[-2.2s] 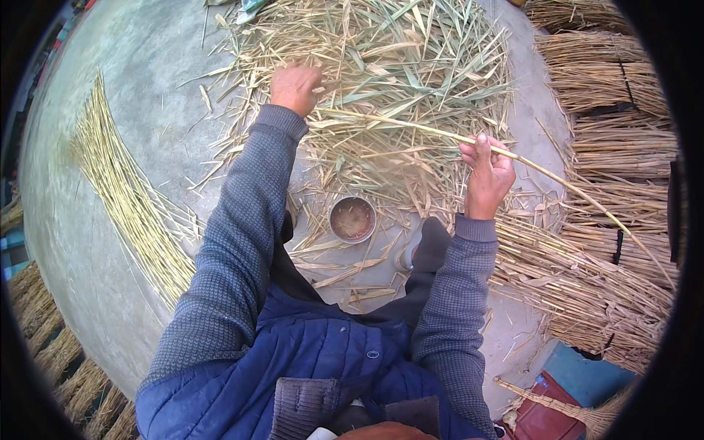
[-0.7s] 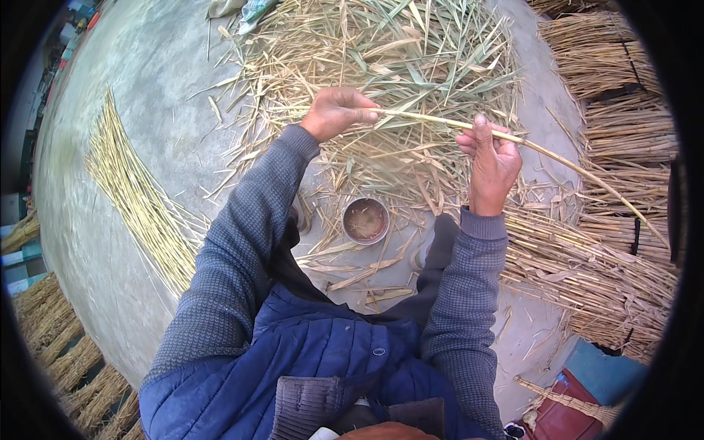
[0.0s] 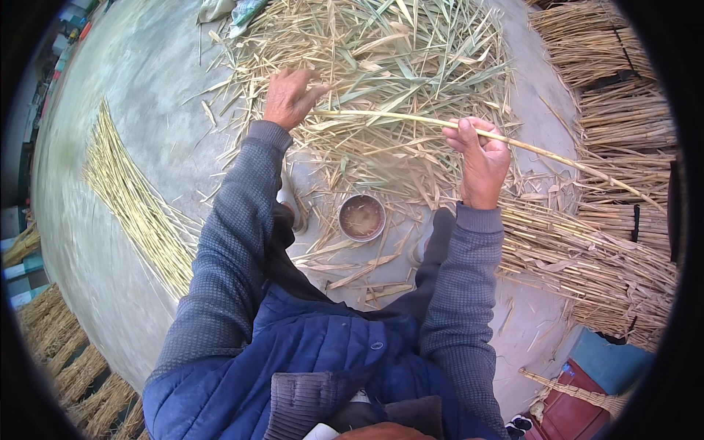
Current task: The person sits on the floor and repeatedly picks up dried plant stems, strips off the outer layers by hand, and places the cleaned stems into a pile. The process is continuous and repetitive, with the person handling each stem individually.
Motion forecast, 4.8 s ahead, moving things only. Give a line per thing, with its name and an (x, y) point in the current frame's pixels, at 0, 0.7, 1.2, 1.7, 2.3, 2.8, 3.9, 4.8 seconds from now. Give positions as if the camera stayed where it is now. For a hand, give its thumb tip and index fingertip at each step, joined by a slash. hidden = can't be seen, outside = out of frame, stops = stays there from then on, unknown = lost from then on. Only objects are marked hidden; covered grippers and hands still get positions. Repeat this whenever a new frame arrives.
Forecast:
long reed stem with green leaves: (479, 132) (470, 136) (463, 128) (454, 127) (445, 121) (430, 112) (401, 109) (401, 117)
left hand: (324, 88)/(317, 77) (388, 128)/(382, 119) (384, 129)/(382, 122) (314, 84)/(298, 74) (324, 76)/(324, 81) (341, 117)/(332, 111) (365, 119)/(361, 105) (390, 125)/(384, 111)
right hand: (465, 120)/(466, 119) (419, 122)/(419, 121) (464, 120)/(459, 119) (474, 121)/(469, 120) (473, 116)/(466, 114) (456, 111)/(453, 109) (465, 103)/(456, 119) (439, 107)/(432, 114)

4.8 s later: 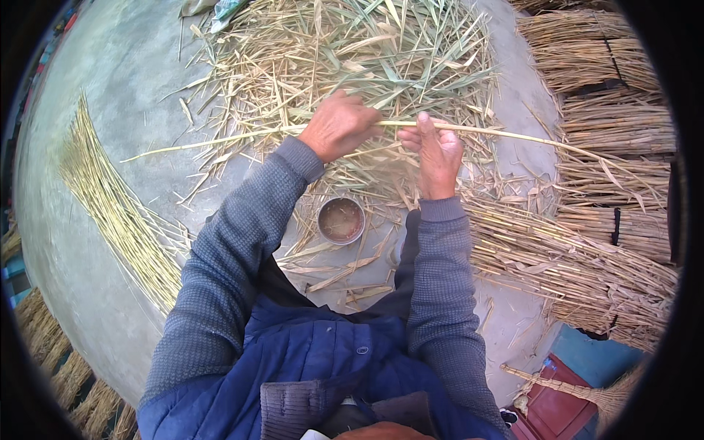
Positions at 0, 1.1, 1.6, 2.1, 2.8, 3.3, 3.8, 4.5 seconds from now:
long reed stem with green leaves: (387, 123) (391, 119) (393, 116) (348, 120) (380, 124) (372, 118) (373, 106) (371, 101)
left hand: (375, 131)/(369, 117) (329, 77)/(322, 67) (357, 119)/(349, 112) (401, 135)/(393, 127) (351, 98)/(347, 99) (396, 129)/(391, 118) (402, 126)/(400, 109) (367, 86)/(355, 68)
right hand: (427, 115)/(419, 121) (465, 123)/(456, 126) (464, 120)/(454, 121) (448, 124)/(441, 124) (461, 131)/(454, 128) (442, 124)/(436, 122) (462, 129)/(456, 127) (469, 131)/(462, 128)

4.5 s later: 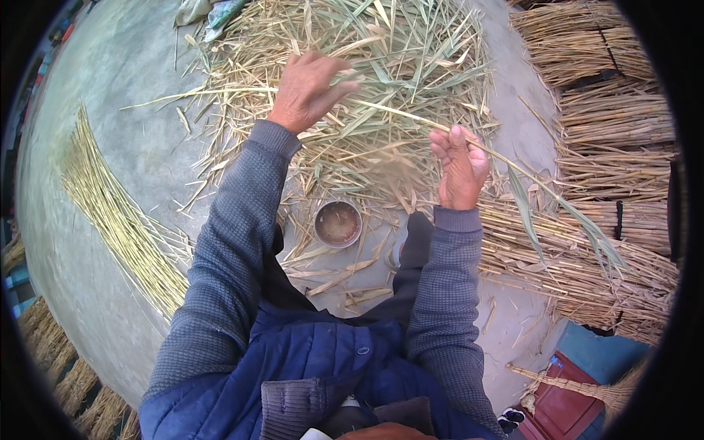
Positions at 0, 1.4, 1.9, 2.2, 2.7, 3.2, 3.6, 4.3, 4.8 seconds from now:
long reed stem with green leaves: (357, 103) (340, 123) (336, 104) (329, 87) (322, 82) (324, 95) (316, 94) (315, 97) (316, 80)
left hand: (352, 88)/(340, 71) (323, 62)/(320, 64) (394, 126)/(389, 115) (349, 99)/(343, 92) (316, 85)/(311, 81) (375, 113)/(372, 101) (284, 39)/(282, 40) (350, 94)/(348, 89) (324, 86)/(313, 82)
right hand: (458, 128)/(452, 125) (444, 129)/(437, 131) (431, 123)/(424, 124) (446, 131)/(446, 120) (439, 134)/(440, 121) (436, 134)/(435, 124) (452, 136)/(453, 129) (457, 136)/(459, 129) (477, 136)/(472, 130)

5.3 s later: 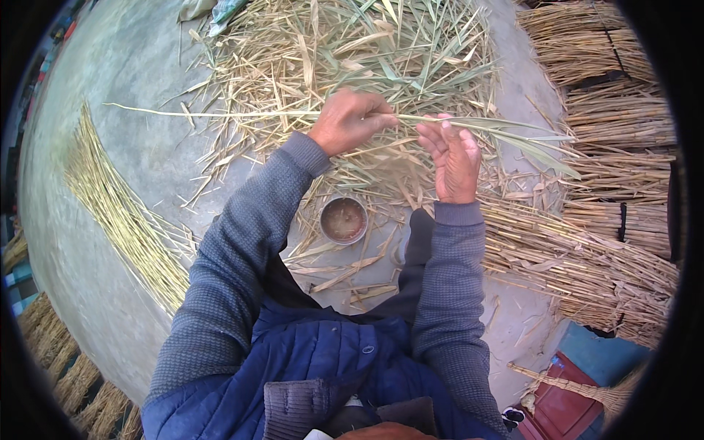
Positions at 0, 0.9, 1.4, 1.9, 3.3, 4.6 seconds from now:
long reed stem with green leaves: (303, 113) (305, 116) (301, 97) (299, 83) (296, 117) (290, 109)
left hand: (396, 124)/(387, 117) (329, 64)/(313, 57) (372, 107)/(360, 103) (385, 115)/(381, 103) (385, 129)/(375, 118) (384, 122)/(375, 117)
right hand: (447, 124)/(441, 119) (452, 129)/(448, 125) (458, 126)/(457, 115) (454, 124)/(442, 119) (465, 124)/(448, 121) (472, 126)/(456, 127)

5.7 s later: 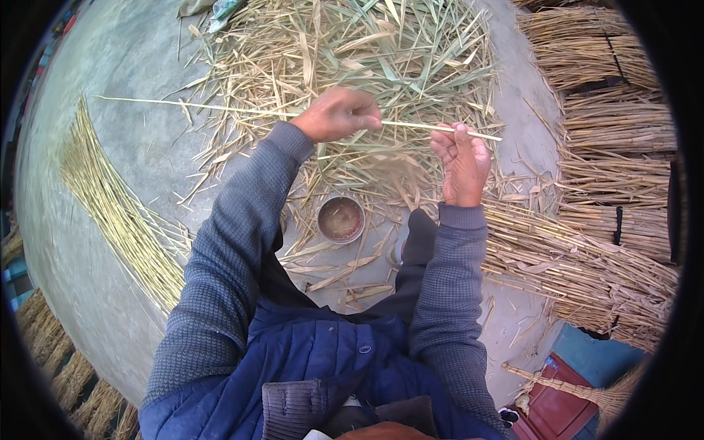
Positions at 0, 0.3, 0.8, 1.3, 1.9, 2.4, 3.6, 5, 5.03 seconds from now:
long reed stem with green leaves: (288, 114) (245, 134) (212, 131) (124, 222) hidden hidden hidden hidden hidden
long reed stem with dry leaves: hidden hidden hidden hidden hidden hidden (556, 234) (507, 151) (506, 150)
left hand: (381, 127)/(374, 120) (380, 147)/(372, 137) (328, 134)/(313, 125) (208, 261)/(200, 258) (173, 323)/(169, 314) (199, 278)/(196, 267) (204, 273)/(202, 267) (350, 137)/(350, 132) (345, 132)/(345, 129)
right hand: (460, 127)/(451, 126) (417, 125)/(410, 125) (382, 122)/(379, 121) (403, 128)/(406, 132) (464, 141)/(467, 137) (516, 221)/(520, 220) (529, 206)/(524, 207) (497, 143)/(493, 138) (495, 139)/(491, 134)

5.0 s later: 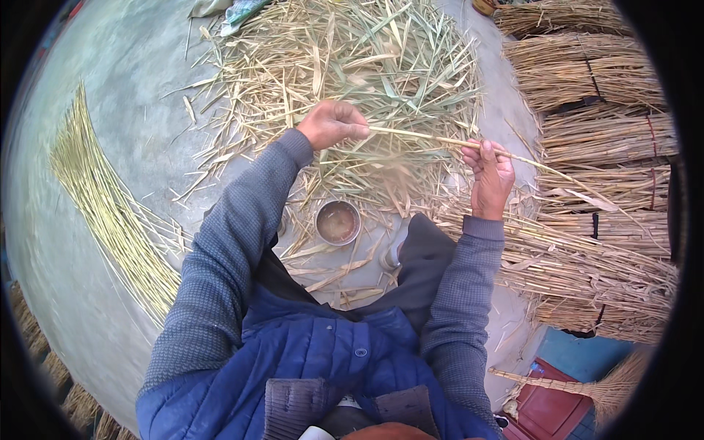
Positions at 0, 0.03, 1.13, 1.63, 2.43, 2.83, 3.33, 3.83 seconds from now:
long reed stem with dry leaves: (495, 151) (494, 149) (466, 132) (456, 137) (437, 134) (421, 129) (412, 128) (412, 130)
left hand: (366, 137)/(365, 134) (362, 133)/(361, 130) (363, 124)/(359, 116) (306, 67)/(303, 67) (319, 125)/(318, 115) (391, 129)/(386, 123) (364, 109)/(360, 108) (374, 127)/(368, 120)
right hand: (487, 144)/(483, 142) (485, 141)/(482, 138) (444, 121)/(439, 122) (453, 127)/(445, 129) (469, 133)/(459, 135) (444, 125)/(438, 131) (452, 128)/(445, 134) (450, 128)/(443, 135)

